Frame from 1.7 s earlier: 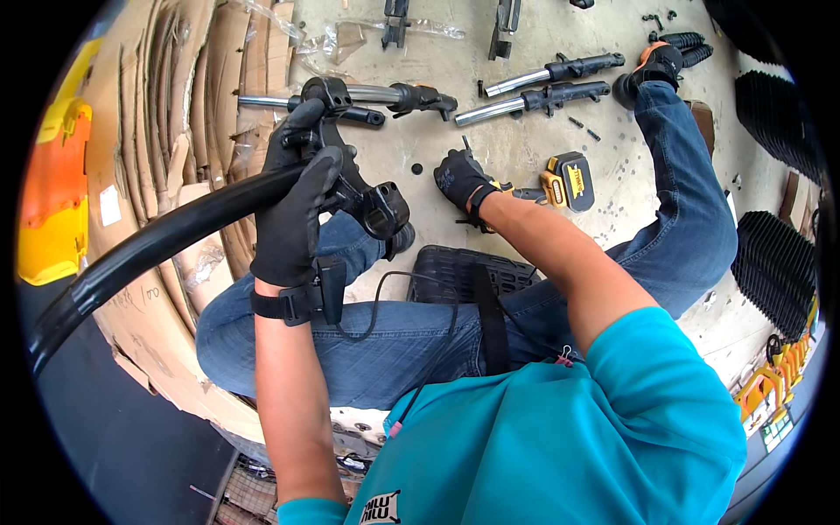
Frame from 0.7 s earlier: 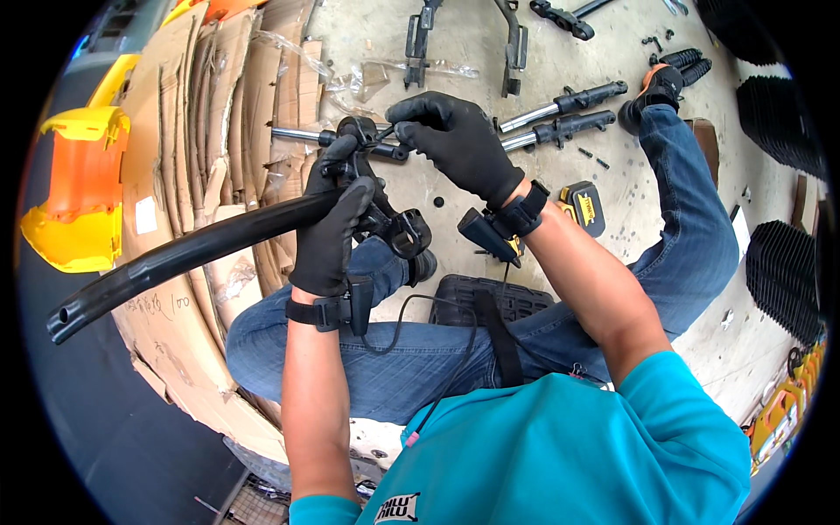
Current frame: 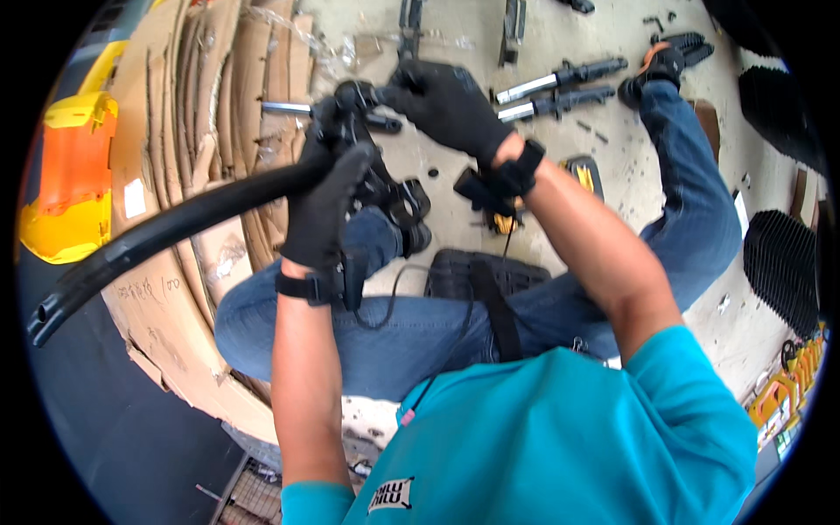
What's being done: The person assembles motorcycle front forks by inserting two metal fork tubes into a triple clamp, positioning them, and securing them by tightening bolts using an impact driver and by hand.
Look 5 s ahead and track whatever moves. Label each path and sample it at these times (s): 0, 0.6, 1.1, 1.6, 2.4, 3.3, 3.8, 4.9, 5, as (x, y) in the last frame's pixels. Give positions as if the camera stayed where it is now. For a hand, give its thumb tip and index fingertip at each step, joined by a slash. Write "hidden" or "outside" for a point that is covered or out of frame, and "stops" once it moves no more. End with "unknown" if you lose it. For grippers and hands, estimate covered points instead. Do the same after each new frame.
left hand: (357, 149)/(347, 117) (361, 154)/(342, 113) (367, 156)/(343, 108) (368, 153)/(342, 101) (352, 150)/(346, 120) (358, 152)/(341, 109) (365, 158)/(344, 106) stops
right hand: (380, 93)/(395, 86) (398, 98)/(389, 86) (402, 102)/(387, 84) (400, 103)/(402, 92) (392, 93)/(400, 87) (386, 111)/(393, 102) (397, 115)/(402, 102) (391, 107)/(405, 108) (399, 114)/(403, 97)

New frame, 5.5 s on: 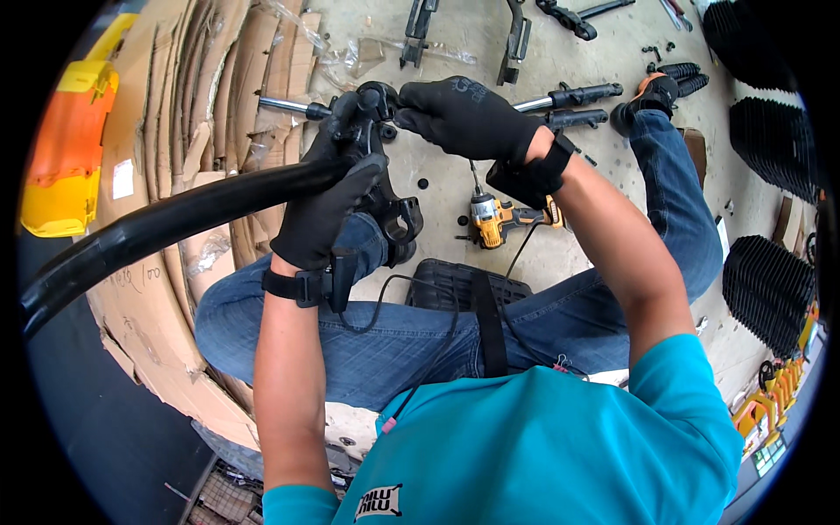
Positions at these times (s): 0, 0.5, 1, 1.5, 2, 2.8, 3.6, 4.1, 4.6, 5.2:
black triple clamp with steering stem: (315, 177) (317, 175) (307, 175) (315, 163) (297, 152) (302, 183) (308, 182) (314, 181) (315, 186) (321, 186)
chrome and black fork tube: hidden (437, 114) (425, 110) (418, 111) (421, 112) (419, 116) (423, 114) stops
yellow DeWalt impact driver: (512, 217) (512, 217) (519, 217) (533, 216) (572, 168) (535, 158) (521, 150) stops
left hand: (378, 165)/(355, 107) (372, 163)/(357, 111) (365, 159)/(356, 119) (372, 153)/(356, 106) (358, 145)/(343, 96) (365, 172)/(347, 114) (371, 170)/(348, 112) (369, 172)/(356, 121) (375, 177)/(358, 123) (383, 182)/(364, 120)
right hand: (403, 119)/(408, 113) (457, 139)/(467, 137) (515, 219)/(508, 205) (522, 225)/(510, 198) (545, 191)/(540, 156) (516, 180)/(507, 164) (501, 168)/(494, 150) (501, 170)/(488, 149) (506, 175)/(484, 146) (510, 172)/(487, 148)

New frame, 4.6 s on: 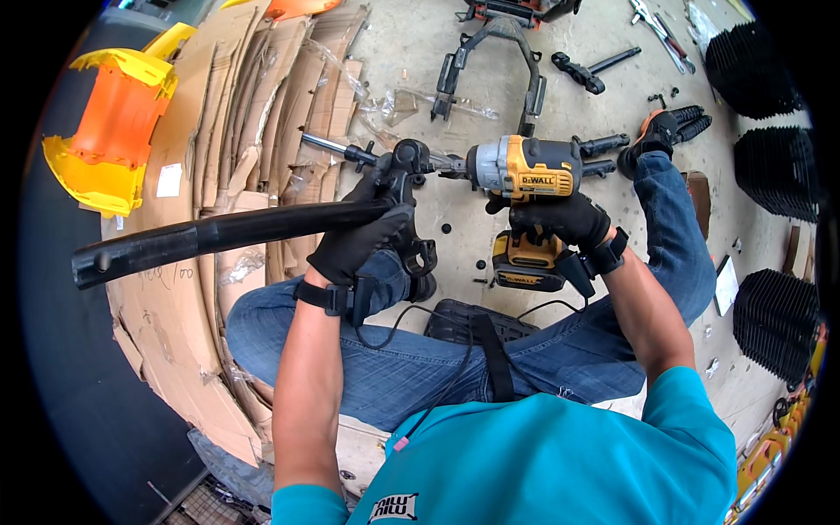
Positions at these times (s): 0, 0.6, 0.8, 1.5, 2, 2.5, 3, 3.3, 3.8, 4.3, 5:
yellow DeWalt impact driver: (530, 194) (533, 193) (535, 192) (532, 195) (530, 196) (531, 197) (533, 196) (549, 194) (533, 200) stops
right hand: (519, 216)/(500, 191) (522, 214)/(503, 193) (523, 214)/(506, 192) (519, 216)/(502, 194) (521, 219)/(505, 195) (520, 221)/(509, 197) (522, 221)/(510, 192) (537, 217)/(524, 193) (521, 221)/(509, 197) stops

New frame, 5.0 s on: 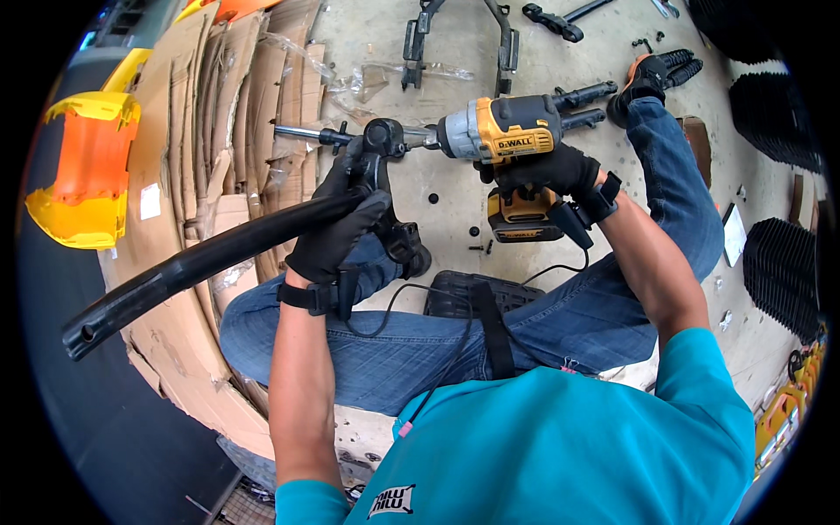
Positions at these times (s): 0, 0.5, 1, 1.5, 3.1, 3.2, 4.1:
black triple clamp with steering stem: (328, 209) (331, 206) (335, 207) (338, 206) (342, 204) (342, 204) (327, 191)
yellow DeWalt impact driver: (512, 155) (510, 156) (514, 156) (518, 155) (521, 161) (521, 162) (556, 156)
left hand: (382, 197)/(369, 147) (384, 195)/(367, 142) (389, 198)/(375, 147) (395, 197)/(378, 142) (400, 194)/(381, 142) (400, 196)/(381, 144) (376, 173)/(370, 145)
right hand: (504, 182)/(483, 159) (501, 179)/(480, 158) (505, 179)/(485, 160) (507, 180)/(492, 159) (507, 180)/(486, 167) (507, 181)/(486, 169) (541, 183)/(530, 161)

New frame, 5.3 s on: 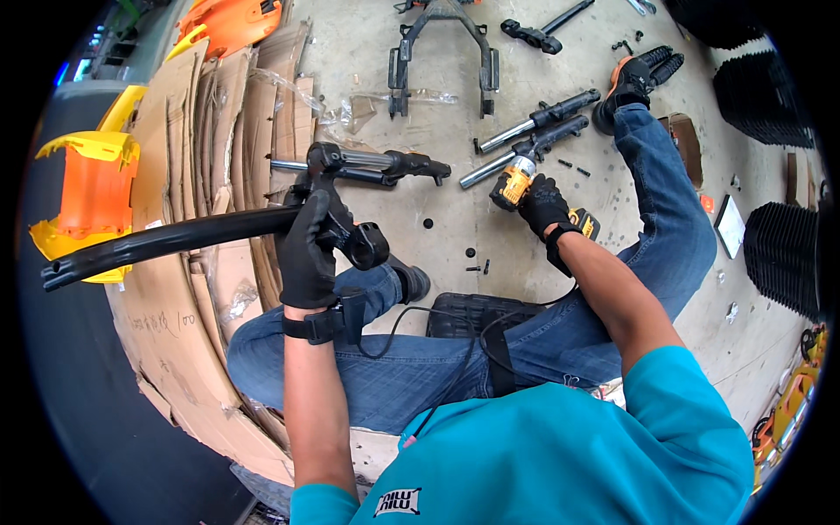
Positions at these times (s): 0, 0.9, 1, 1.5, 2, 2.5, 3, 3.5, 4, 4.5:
black triple clamp with steering stem: (278, 220) (225, 271) (224, 273) (224, 273) (175, 289) (170, 298) (180, 301) (176, 250) (192, 239) (193, 231)
chrome and black fork tube: (392, 163) (440, 176) (444, 181) (422, 151) (250, 125) (242, 162) (200, 141) (267, 118) (360, 101) (381, 120)
chrome and black fork tube: (339, 172) (339, 172) (339, 172) (339, 172) (316, 164) (315, 165) (342, 207) (368, 272) (411, 248) (423, 248)
yellow DeWalt impact driver: (535, 199) (499, 202) stops
left hand: (320, 199)/(328, 190) (256, 258)/(269, 197) (251, 263)/(267, 198) (191, 243)/(255, 202) (148, 279)/(182, 240) (148, 302)/(177, 265) (160, 279)/(173, 246) (178, 215)/(198, 189) (190, 203)/(229, 176) (203, 197)/(237, 172)
right hand: (524, 204)/(535, 184) (458, 201)/(465, 176) (465, 206)/(472, 181) (450, 173)/(441, 137) (359, 183)/(363, 164) (335, 174)/(336, 165) (402, 213)/(400, 187) (435, 241)/(432, 209) (425, 258)/(434, 233) (433, 260)/(436, 240)

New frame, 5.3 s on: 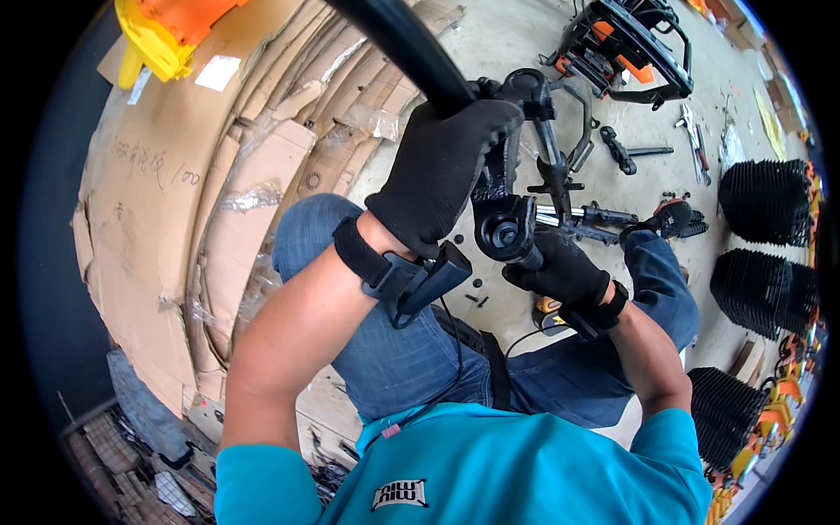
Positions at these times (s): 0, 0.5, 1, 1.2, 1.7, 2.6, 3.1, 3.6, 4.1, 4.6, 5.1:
black triple clamp with steering stem: (453, 98) (413, 96) (404, 104) (400, 109) (429, 108) (428, 132) (401, 139) (374, 131) (398, 130) (415, 133) (371, 135)
chrome and black fork tube: (551, 164) (531, 155) (536, 163) (545, 172) (559, 174) (565, 195) (544, 190) (516, 165) (524, 189) (509, 183) (475, 164)
chrome and black fork tube: (535, 260) (517, 243) (510, 246) (510, 255) (509, 257) (511, 281) (483, 270) (487, 237) (493, 262) (500, 261) (474, 232)
left hand: (492, 107)/(510, 118) (457, 117)/(472, 113) (443, 126)/(459, 109) (435, 121)/(452, 110) (468, 122)/(484, 122) (455, 148)/(474, 145) (440, 142)/(453, 132) (416, 131)/(433, 109) (436, 145)/(451, 133) (454, 147)/(465, 152) (408, 171)/(430, 142)
right hand: (509, 275)/(509, 260) (486, 251)/(495, 243) (472, 257)/(480, 247) (471, 270)/(473, 255) (476, 267)/(476, 253) (476, 303)/(473, 287) (464, 291)/(470, 285) (468, 246)/(476, 235) (462, 280)/(463, 270) (468, 275)/(468, 268) (447, 253)/(449, 232)

